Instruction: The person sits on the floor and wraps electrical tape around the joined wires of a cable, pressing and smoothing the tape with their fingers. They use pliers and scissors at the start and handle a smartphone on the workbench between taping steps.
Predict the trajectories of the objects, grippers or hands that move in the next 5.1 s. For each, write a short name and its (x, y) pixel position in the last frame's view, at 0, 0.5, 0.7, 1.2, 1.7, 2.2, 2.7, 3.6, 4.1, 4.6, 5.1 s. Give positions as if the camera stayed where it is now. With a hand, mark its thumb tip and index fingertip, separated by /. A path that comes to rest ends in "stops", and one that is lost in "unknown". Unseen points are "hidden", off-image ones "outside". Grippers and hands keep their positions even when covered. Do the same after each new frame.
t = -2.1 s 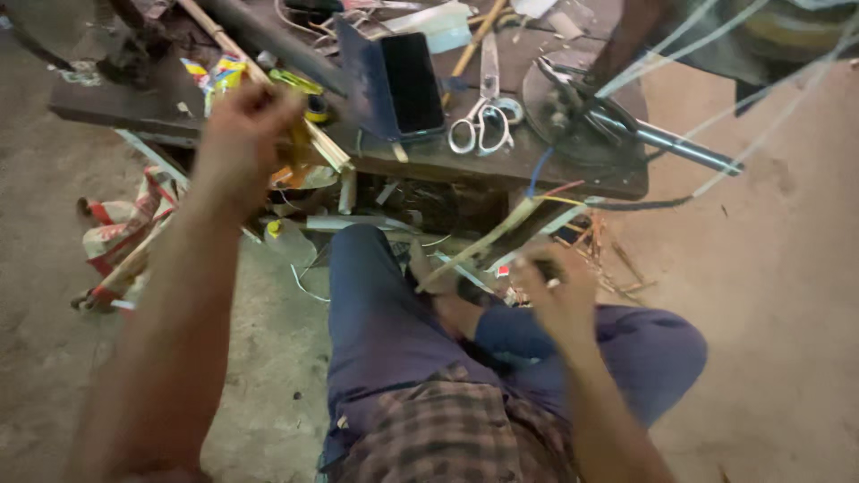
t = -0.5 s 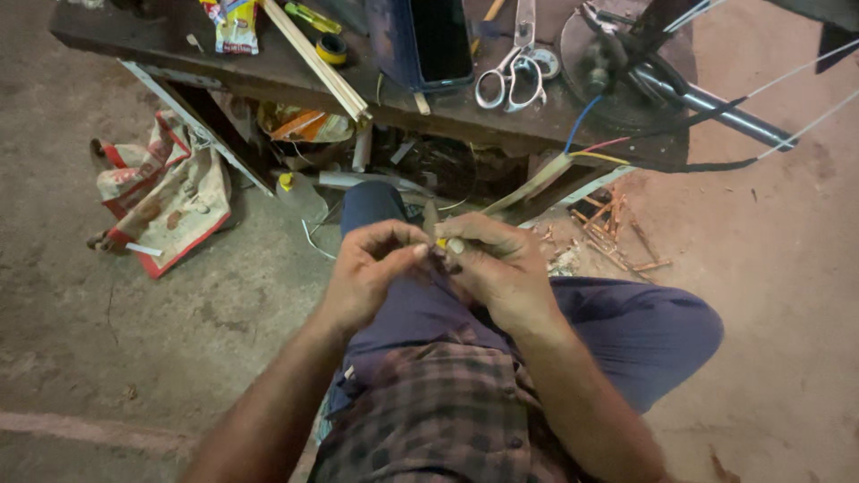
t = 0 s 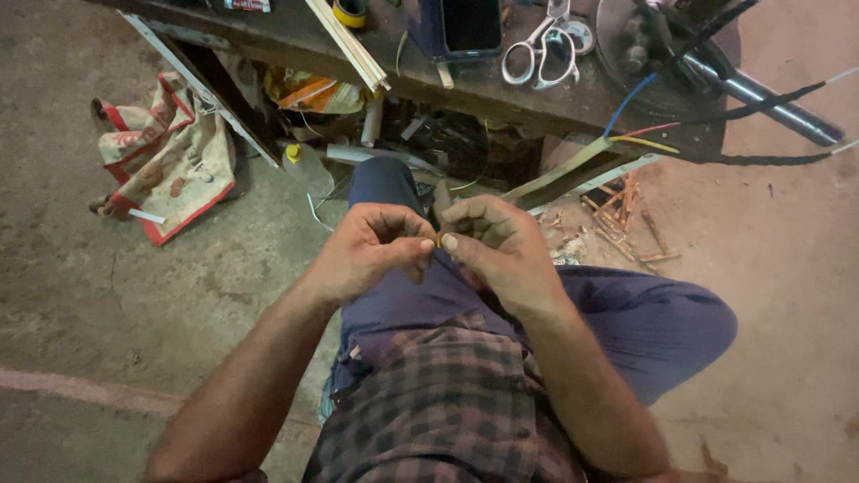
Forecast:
black electrical tape strip: (438, 243) (433, 251) (426, 253) (422, 250) (418, 249) (422, 246) (425, 246) (428, 243) (428, 227) stops
yellow tape backing strip: (438, 240) (433, 248) (426, 250) (422, 247) (420, 246) (422, 243) (424, 245) (430, 242) (447, 222) (443, 227) (439, 231)
left hand: (427, 247)/(432, 246) (424, 254)/(429, 256) (417, 255)/(423, 257) (412, 255)/(416, 254) (411, 250)/(417, 252) (413, 251)/(419, 252) (416, 251)/(422, 250) (418, 248)/(425, 246) (419, 237)/(421, 235) (428, 236)/(415, 223) (423, 243)/(424, 236)
right hand: (451, 240)/(450, 217) (445, 248)/(451, 217) (436, 250)/(446, 215) (430, 248)/(443, 204) (431, 244)/(439, 204) (432, 242)/(444, 191) (434, 242)/(448, 186) (440, 239)/(457, 180) (439, 227)/(460, 198) (443, 237)/(433, 224) (451, 234)/(443, 233)

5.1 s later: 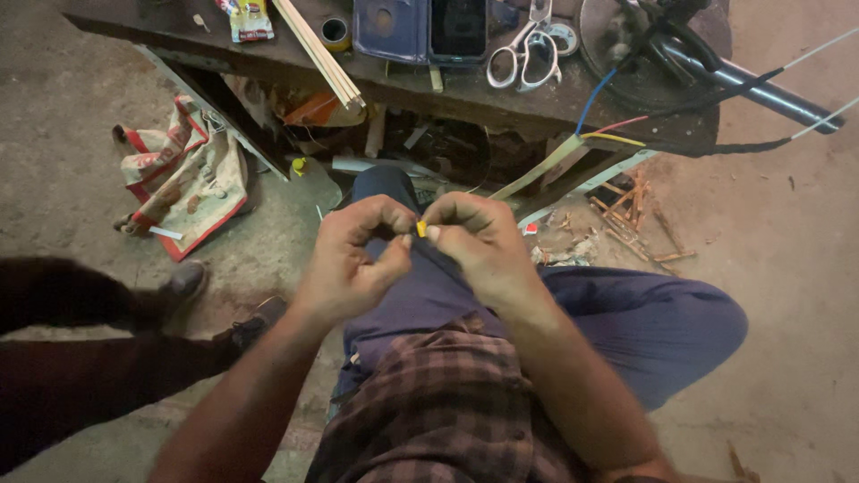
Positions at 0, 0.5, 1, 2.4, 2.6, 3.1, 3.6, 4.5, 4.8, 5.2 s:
black electrical tape strip: (413, 228) (416, 220) (400, 216) (559, 220) (536, 228) (627, 182) (657, 144) (675, 74) (690, 41) (637, 66)
yellow tape backing strip: (421, 229) (427, 221) (449, 225) hidden hidden hidden hidden hidden hidden hidden
cable with spliced wires: (577, 138) (577, 138) (577, 138) (577, 138) (577, 138) (577, 138) (577, 138) (581, 157) (577, 133) (554, 147)
left hand: (405, 241)/(406, 235) (394, 237)/(405, 210) (366, 204)/(369, 205) (551, 248)/(545, 233) (542, 245)/(536, 225) (571, 47)/(592, 12) outside (625, 80)/(650, 96) (661, 43)/(616, 119) (585, 72)/(602, 21)
right hand: (434, 232)/(426, 231) (438, 224)/(432, 226) (487, 239)/(481, 238) (530, 268)/(555, 207) (523, 249)/(519, 223) (628, 209)/(633, 200) (658, 171)/(669, 169) (703, 100)/(695, 90) (701, 71)/(686, 79) (666, 88)/(657, 80)

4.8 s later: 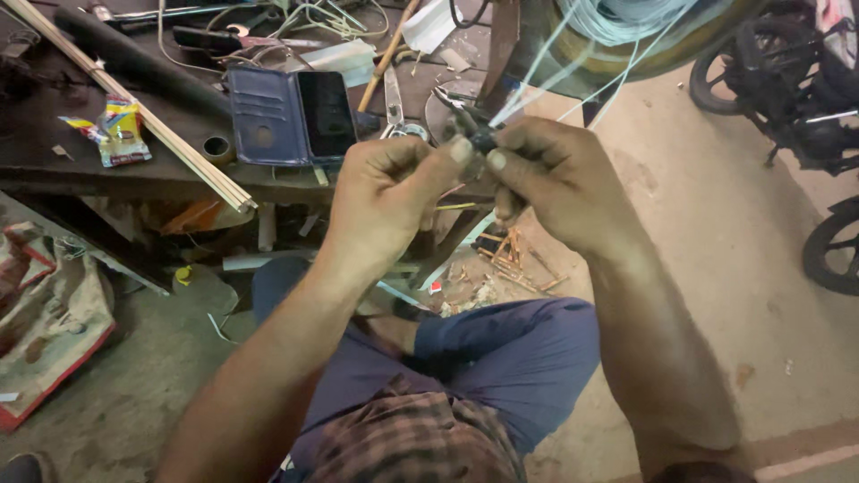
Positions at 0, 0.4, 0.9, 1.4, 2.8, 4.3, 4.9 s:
black electrical tape strip: (481, 142) (457, 158) (440, 175) (437, 181) (418, 154) (450, 189) (450, 186)
cable with spliced wires: (436, 204) (420, 217) (429, 212) (430, 212) (430, 206) (418, 214) (413, 217)
left hand: (462, 147)/(453, 194) (420, 170)/(424, 137) (423, 196)/(434, 166) (420, 200)/(430, 184) (442, 187)/(429, 165) (419, 187)/(434, 174) (418, 176)/(433, 165)
right hand: (494, 158)/(488, 162) (478, 169)/(473, 164) (455, 187)/(448, 185) (453, 195)/(444, 191) (427, 140)/(429, 122) (458, 226)/(488, 163) (454, 217)/(468, 162)

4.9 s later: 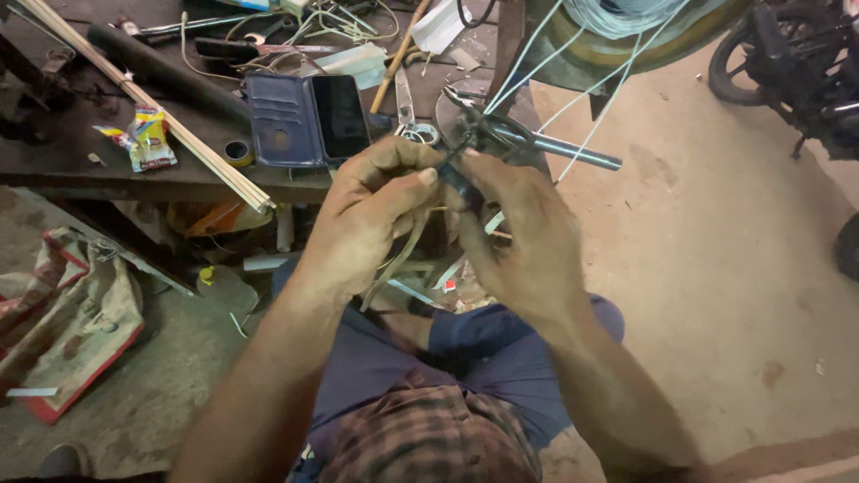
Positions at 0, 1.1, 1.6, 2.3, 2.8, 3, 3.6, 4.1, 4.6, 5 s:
black electrical tape strip: (459, 184) (477, 126) (451, 130) (470, 169) (454, 157) (440, 142) (447, 139) (451, 138) (455, 170) (483, 161)
cable with spliced wires: (424, 215) (457, 166) (408, 205) (441, 176) (439, 157) (431, 151) (422, 182) (413, 204) (414, 209) (428, 192)
left hand: (428, 175)/(442, 164) (458, 185)/(449, 143) (422, 165)/(433, 139) (439, 168)/(453, 152) (434, 167)/(441, 134) (426, 160)/(421, 140) (445, 180)/(434, 152) (432, 169)/(437, 146) (422, 171)/(445, 154) (423, 169)/(417, 163)
right hand: (464, 213)/(476, 160) (478, 108)/(483, 93) (500, 130)/(511, 98) (445, 193)/(507, 137) (486, 179)/(476, 165) (498, 184)/(492, 181) (463, 96)/(446, 81) (500, 99)/(504, 85) (442, 209)/(482, 141) (516, 166)/(540, 116)

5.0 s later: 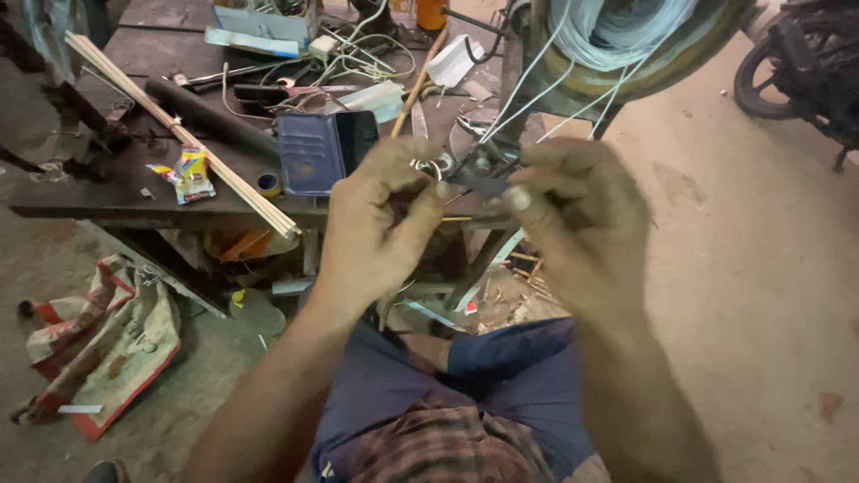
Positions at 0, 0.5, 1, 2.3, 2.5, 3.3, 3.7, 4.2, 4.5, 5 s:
black electrical tape strip: (486, 186) (457, 165) (461, 178) (445, 165) (448, 186) (470, 186) (492, 163) (469, 165) (467, 184) (492, 186)
left hand: (433, 196)/(428, 191) (453, 197)/(448, 173) (444, 198)/(453, 181) (449, 184)/(434, 156) (454, 192)/(449, 166) (447, 197)/(457, 177) (455, 197)/(449, 183) (459, 184)/(454, 167) (462, 193)/(468, 178) (451, 188)/(463, 174)
right hand: (516, 190)/(536, 145) (435, 123)/(437, 86) (453, 219)/(487, 173) (431, 116)/(423, 88) (416, 96)/(426, 70) (477, 220)/(473, 194) (525, 165)/(513, 158) (476, 89)/(497, 86) (489, 208)/(486, 145) (494, 207)/(498, 168)

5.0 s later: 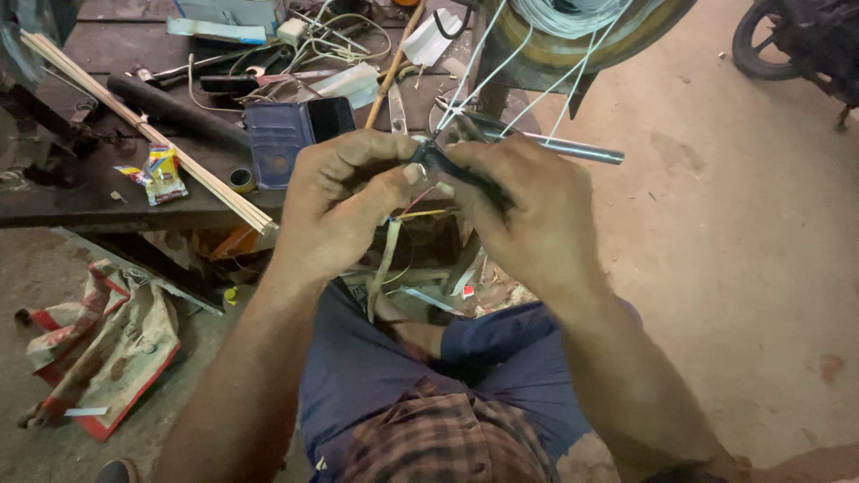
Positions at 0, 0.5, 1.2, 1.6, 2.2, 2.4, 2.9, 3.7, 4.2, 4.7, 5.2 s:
black electrical tape strip: (454, 169) (421, 143) (428, 156) (442, 181) (414, 150) (408, 138) (431, 144) (411, 136) (429, 141) (460, 150) (461, 148)
cable with spliced wires: (396, 220) (392, 208) (397, 220) (395, 218) (408, 198) (399, 191) (400, 215) (403, 193) (398, 215) (411, 223) (412, 223)
left hand: (409, 173)/(422, 157) (417, 176)/(398, 169) (417, 163)/(426, 155) (413, 158)/(425, 152) (418, 157)/(406, 119) (417, 151)/(410, 125) (425, 158)/(434, 142) (420, 147)/(410, 131) (422, 153)/(428, 132) (449, 159)/(455, 150) (437, 155)/(453, 140)
right hand: (459, 191)/(459, 149) (406, 104)/(402, 85) (427, 115)/(410, 90) (440, 150)/(420, 138) (442, 94)/(412, 80) (410, 92)/(398, 72) (447, 140)/(418, 110) (416, 84)/(385, 65) (500, 82)/(495, 65) (486, 110)/(474, 85) (455, 172)/(452, 154)

